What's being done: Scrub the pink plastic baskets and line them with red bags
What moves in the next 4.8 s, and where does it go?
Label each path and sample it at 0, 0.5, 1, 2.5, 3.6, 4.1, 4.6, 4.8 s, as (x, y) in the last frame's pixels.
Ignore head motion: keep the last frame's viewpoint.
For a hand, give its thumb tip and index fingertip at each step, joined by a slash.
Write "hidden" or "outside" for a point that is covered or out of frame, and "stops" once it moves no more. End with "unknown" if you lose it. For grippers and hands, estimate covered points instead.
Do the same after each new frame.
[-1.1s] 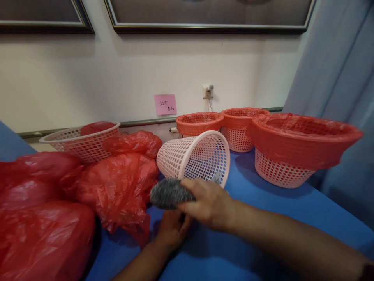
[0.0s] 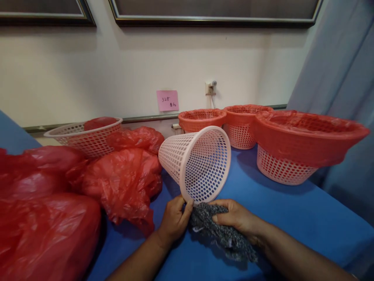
grey scrubbing cloth: (219, 226) (234, 124) (207, 207) (170, 194) (237, 170) (203, 221) (193, 160) (214, 129)
left hand: (191, 199)/(193, 205) (182, 202)/(194, 201) (183, 193)/(186, 200) unknown
right hand: (214, 220)/(206, 209) (229, 132)/(231, 118) (216, 211)/(213, 214) (189, 203)/(177, 199) (233, 178)/(234, 166) (213, 227)/(203, 212) (197, 164)/(193, 148) (217, 134)/(216, 121)

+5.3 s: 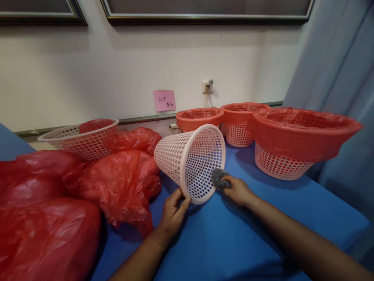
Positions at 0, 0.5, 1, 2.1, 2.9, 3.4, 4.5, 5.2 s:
pink plastic basket: (191, 162) (194, 154) (191, 165) (196, 161) (196, 158) (192, 159) (199, 163) (192, 163)
grey scrubbing cloth: (221, 181) (191, 179) (228, 143) (217, 183) (182, 204) (213, 201) (166, 156) (204, 200)
left hand: (191, 198)/(194, 196) (188, 197)/(191, 192) (193, 201)/(193, 201) (188, 197)/(189, 196) (168, 190)/(185, 188) (179, 191)/(175, 185) (184, 196)/(180, 195) (185, 195)/(181, 194)
right hand: (225, 191)/(219, 182) (194, 201)/(182, 189) (227, 155)/(225, 146) (225, 186)/(219, 180) (204, 222)/(185, 213) (228, 205)/(216, 200) (187, 164)/(170, 158) (213, 213)/(205, 200)

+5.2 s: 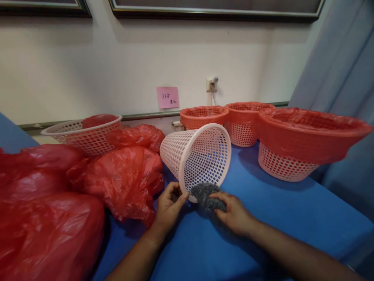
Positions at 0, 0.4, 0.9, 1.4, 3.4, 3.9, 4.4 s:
pink plastic basket: (197, 160) (195, 159) (199, 161) hidden (197, 156) (200, 162) (220, 158)
grey scrubbing cloth: (208, 197) (202, 170) (224, 184) (164, 182) (181, 202) (240, 175) (248, 187)
right hand: (217, 211)/(209, 198) (200, 166)/(196, 155) (232, 191)/(226, 184) (183, 190)/(172, 188) (203, 210)/(190, 207) (243, 179)/(240, 171) (245, 178)/(246, 172)

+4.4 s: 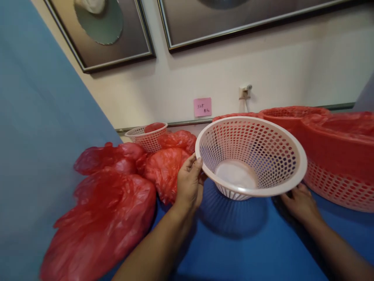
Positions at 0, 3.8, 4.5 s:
pink plastic basket: (247, 158) (227, 163) (227, 163)
grey scrubbing cloth: (283, 198) (280, 182) (280, 182)
red plastic bag: hidden (241, 212) (269, 204)
left hand: (205, 159)/(202, 153) (176, 176)/(168, 168) (249, 234)/(241, 205)
right hand: (280, 188)/(282, 182) (326, 205)/(325, 195) (331, 207)/(323, 203)

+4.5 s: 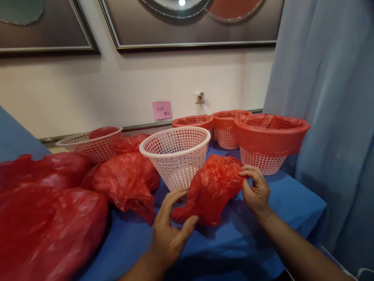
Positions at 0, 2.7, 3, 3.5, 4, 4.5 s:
red plastic bag: (212, 187) (209, 221) (209, 235) (218, 228) (206, 227) (207, 221)
left hand: (193, 213)/(186, 191) (165, 276)/(174, 275) (148, 236)/(152, 231) (178, 206)/(177, 205) unknown
right hand: (245, 178)/(240, 176) (252, 197)/(246, 189) (224, 209)/(216, 199) (233, 207)/(225, 196) (233, 205)/(226, 199) (233, 202)/(229, 198)

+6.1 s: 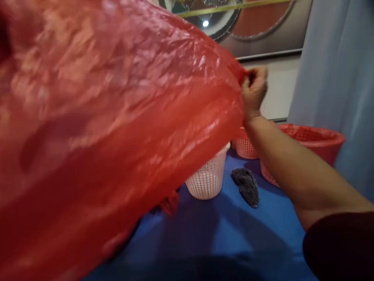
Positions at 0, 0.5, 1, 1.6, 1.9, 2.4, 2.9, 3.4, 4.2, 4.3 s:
red plastic bag: (111, 125) (160, 127) (199, 130) (197, 139) (197, 136) (196, 137) (197, 137) (198, 138) (198, 141) (199, 143)
right hand: (257, 71)/(245, 77) (229, 131)/(228, 129) (222, 126)/(205, 109) (210, 132)/(206, 134) (228, 134)/(226, 134) (217, 146)/(215, 144) (228, 122)/(219, 104) (216, 137)/(207, 137) (233, 154)/(229, 155) (233, 157)/(229, 158)

